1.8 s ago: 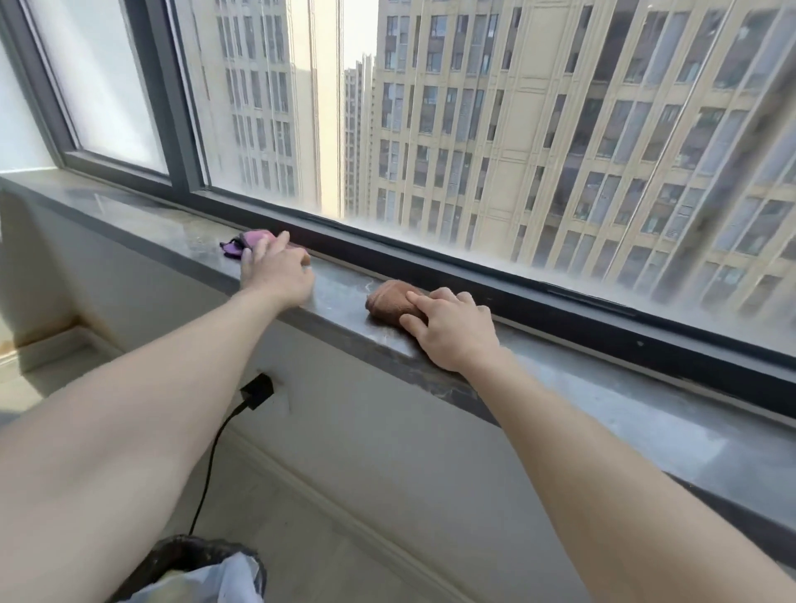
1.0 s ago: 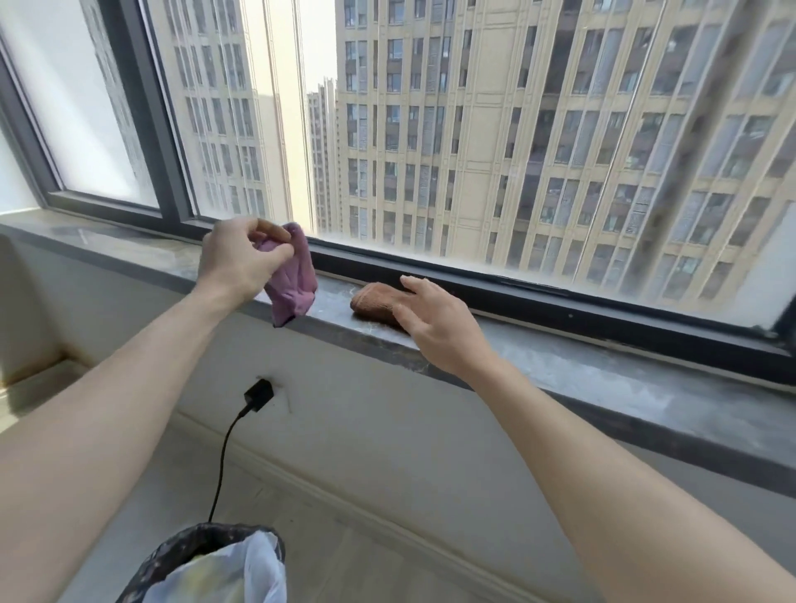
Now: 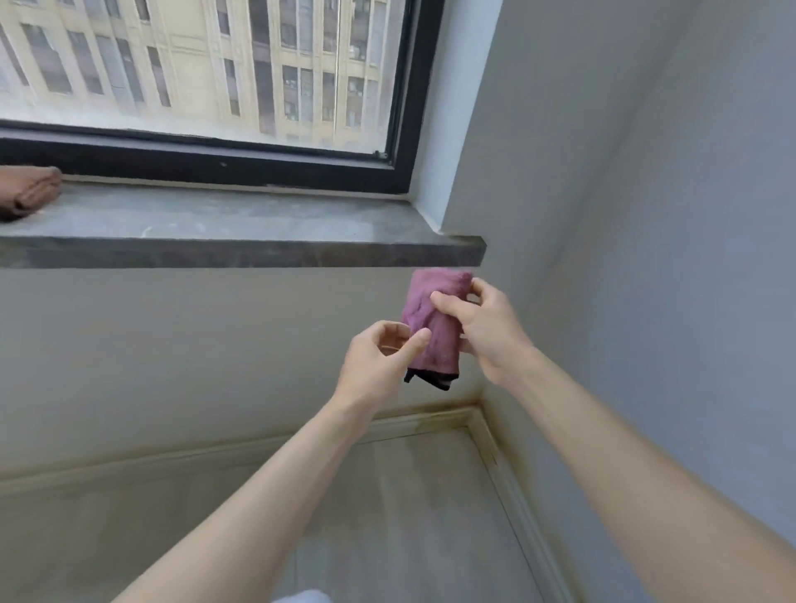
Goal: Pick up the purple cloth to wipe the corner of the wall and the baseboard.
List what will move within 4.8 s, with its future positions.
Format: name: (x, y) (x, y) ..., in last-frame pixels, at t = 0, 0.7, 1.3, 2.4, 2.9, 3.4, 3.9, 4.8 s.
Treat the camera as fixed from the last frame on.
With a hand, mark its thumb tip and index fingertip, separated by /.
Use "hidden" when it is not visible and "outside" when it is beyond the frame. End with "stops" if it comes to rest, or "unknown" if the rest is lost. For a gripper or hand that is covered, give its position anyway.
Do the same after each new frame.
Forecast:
purple cloth with black trim: (435, 323) (485, 480) (469, 533) (477, 475) (460, 434) (441, 437) (432, 439) (475, 498)
left hand: (427, 335)/(415, 342) (471, 488)/(465, 469) (407, 524)/(403, 523) (392, 496)/(393, 468) stops
right hand: (433, 297)/(440, 288) (485, 454)/(481, 454) (470, 526)/(469, 523) (476, 497)/(481, 472) (459, 449)/(463, 426) (432, 455)/(438, 432) (428, 458)/(429, 436) (465, 521)/(477, 496)

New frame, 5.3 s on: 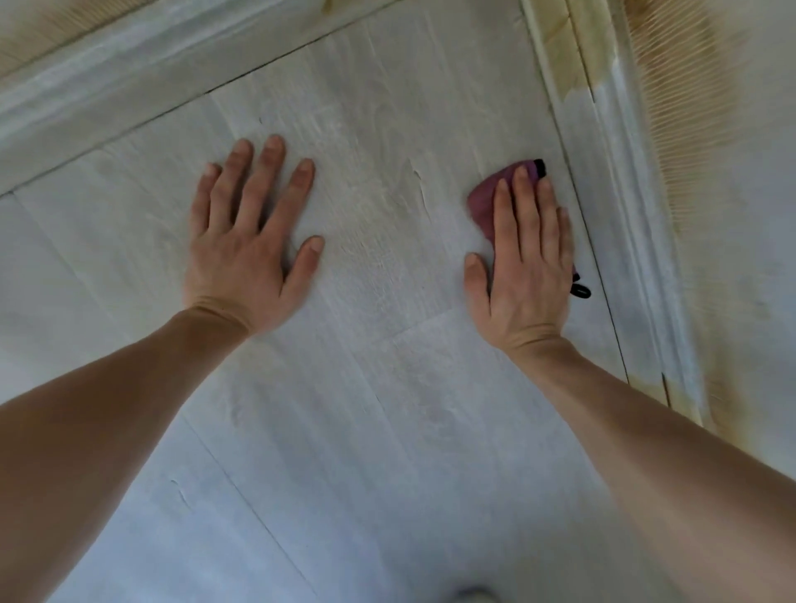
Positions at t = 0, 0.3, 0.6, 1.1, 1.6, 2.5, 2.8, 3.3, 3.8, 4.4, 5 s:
purple cloth with black trim: (515, 209) (514, 208) (515, 212) (518, 217) (513, 214) (491, 174) (373, 10) outside (266, 63) (309, 38) (350, 35)
left hand: (310, 231)/(292, 157) (312, 234)/(294, 160) (319, 238)/(299, 162) (19, 393)/(50, 301) (199, 295)/(190, 236) (199, 276)/(186, 235) (201, 281)/(186, 236) (207, 286)/(181, 236) (206, 284)/(182, 235) (207, 285)/(182, 236) (212, 287)/(182, 237)
right hand: (478, 248)/(517, 181) (476, 247)/(515, 180) (481, 249)/(515, 183) (483, 250)/(514, 187) (484, 245)/(514, 181) (486, 199)/(505, 116) (375, 12)/outside outside (267, 72)/outside outside outside

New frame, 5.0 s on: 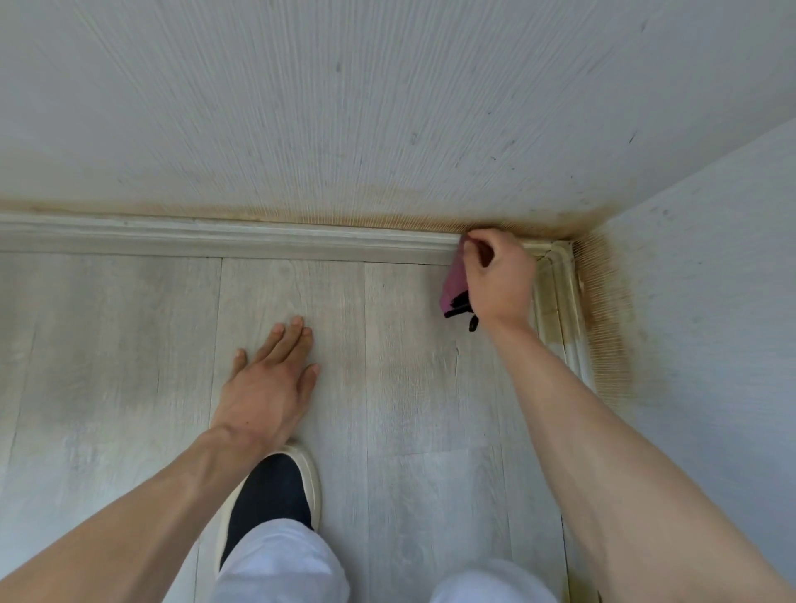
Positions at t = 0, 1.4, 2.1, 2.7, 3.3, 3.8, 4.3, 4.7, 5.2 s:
purple cloth with black trim: (460, 276) (466, 292) (580, 326) (518, 375) (468, 396) (475, 405) (484, 409) (564, 374) (561, 352)
left hand: (313, 363)/(305, 325) (315, 366)/(306, 328) (311, 361)/(305, 330) (373, 342)/(370, 324) (480, 375)/(453, 316) (478, 391)/(461, 325) (474, 383)/(485, 371) (452, 392)/(461, 402) (421, 398)/(433, 408)
right hand: (473, 243)/(468, 239) (483, 260)/(478, 256) (603, 365)/(595, 337) (537, 374)/(532, 361) (504, 381)/(531, 387) (487, 395)/(514, 346) (496, 426)/(504, 375) (584, 366)/(567, 351) (587, 348)/(573, 314)

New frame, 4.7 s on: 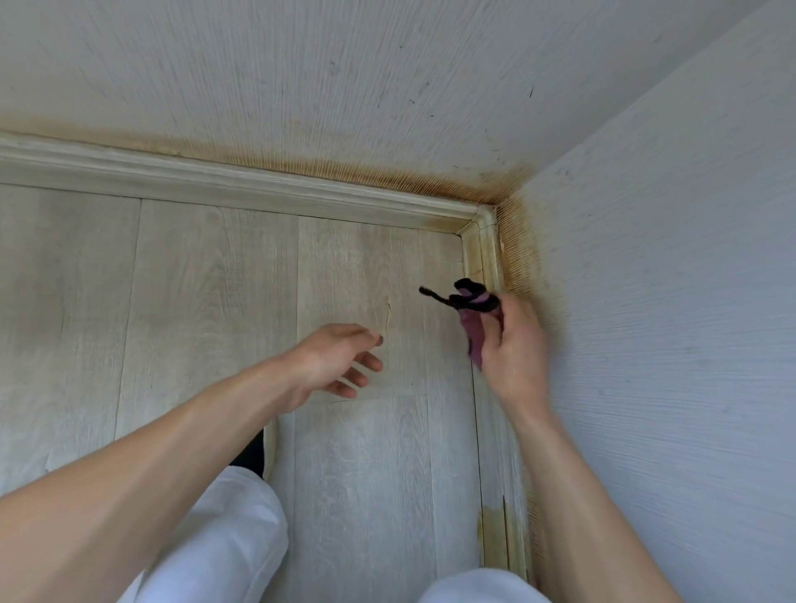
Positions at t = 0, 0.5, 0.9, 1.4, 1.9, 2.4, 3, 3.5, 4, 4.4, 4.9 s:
purple cloth with black trim: (478, 318) (480, 305) (485, 299) (480, 264) (479, 288) (474, 247) (454, 229) (420, 230) (462, 321) (458, 325) (464, 334)
left hand: (374, 332)/(384, 344) (345, 339)/(357, 350) (346, 344)/(358, 361) (337, 333)/(351, 348) (325, 323)/(340, 335) (320, 316)/(337, 326) (307, 324)/(324, 334) (308, 329)/(328, 338) (325, 323)/(341, 334) (337, 321)/(351, 330) (342, 358)/(347, 323)
right hand: (494, 310)/(482, 299) (503, 302)/(491, 270) (483, 330)/(505, 286) (478, 294)/(494, 250) (495, 317)/(504, 270) (474, 279)/(493, 225) (474, 254)/(464, 219) (451, 259)/(436, 231) (477, 339)/(469, 311) (468, 363)/(458, 320) (460, 380)/(456, 339)

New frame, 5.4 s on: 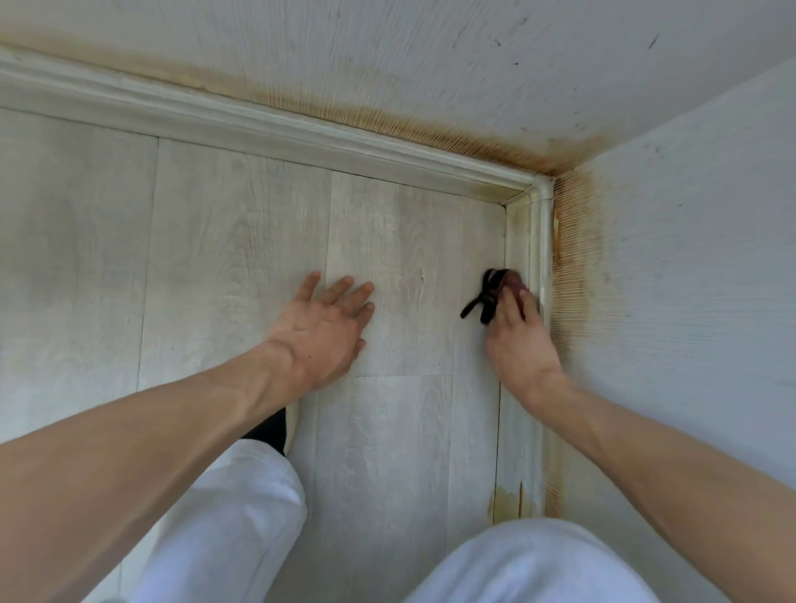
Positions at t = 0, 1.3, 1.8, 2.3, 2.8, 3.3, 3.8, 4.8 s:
purple cloth with black trim: (501, 293) (517, 217) (504, 291) (484, 289) (490, 213) (444, 204) (438, 203) (405, 210)
left hand: (362, 335)/(370, 296) (359, 332)/(367, 298) (362, 331)/(370, 297) (366, 327)/(371, 299) (364, 327)/(371, 297) (368, 327)/(371, 297) (323, 299)/(335, 275) (194, 230)/(208, 206)
right hand: (511, 341)/(508, 305) (524, 251)/(522, 215) (514, 319)/(504, 280) (470, 324)/(493, 286) (475, 223)/(488, 222) (428, 223)/(439, 208) (426, 224)/(447, 200) (408, 241)/(410, 200)

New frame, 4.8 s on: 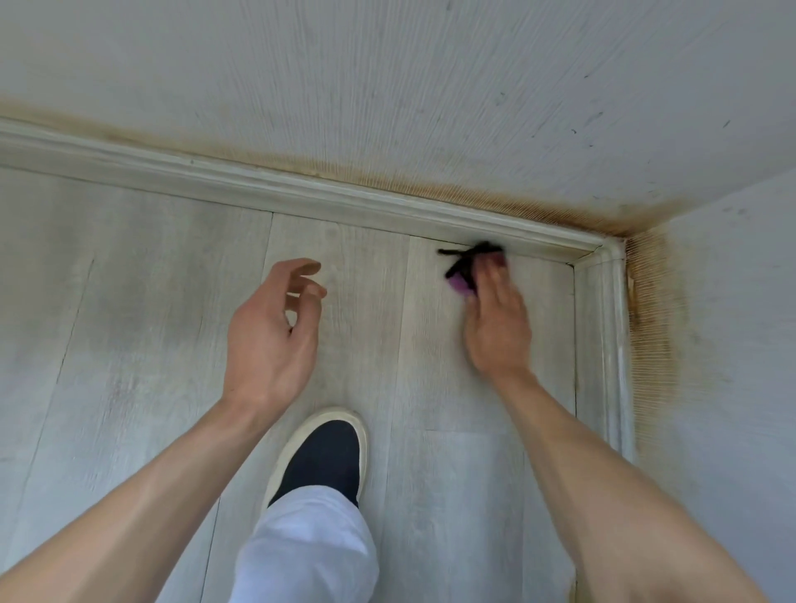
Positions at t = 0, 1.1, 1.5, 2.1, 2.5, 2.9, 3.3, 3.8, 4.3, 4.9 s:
purple cloth with black trim: (476, 270) (493, 261) (446, 319) (430, 335) (401, 338) (359, 333) (360, 335) (363, 342) (352, 339) (354, 352)
left hand: (306, 288)/(318, 268) (349, 305)/(361, 286) (376, 292)/(383, 291) (397, 300)/(384, 287) (390, 322)/(387, 312) (327, 323)/(313, 309) (317, 327)/(312, 329) (356, 374)/(349, 369) (351, 408)/(351, 371) (344, 399)/(342, 384)
right hand: (479, 298)/(481, 261) (496, 277)/(495, 259) (464, 288)/(436, 287) (446, 287)/(427, 293) (425, 339)/(412, 298) (427, 359)/(434, 348) (398, 378)/(403, 381) (389, 340)/(373, 286) (362, 394)/(388, 387) (412, 410)/(402, 391)

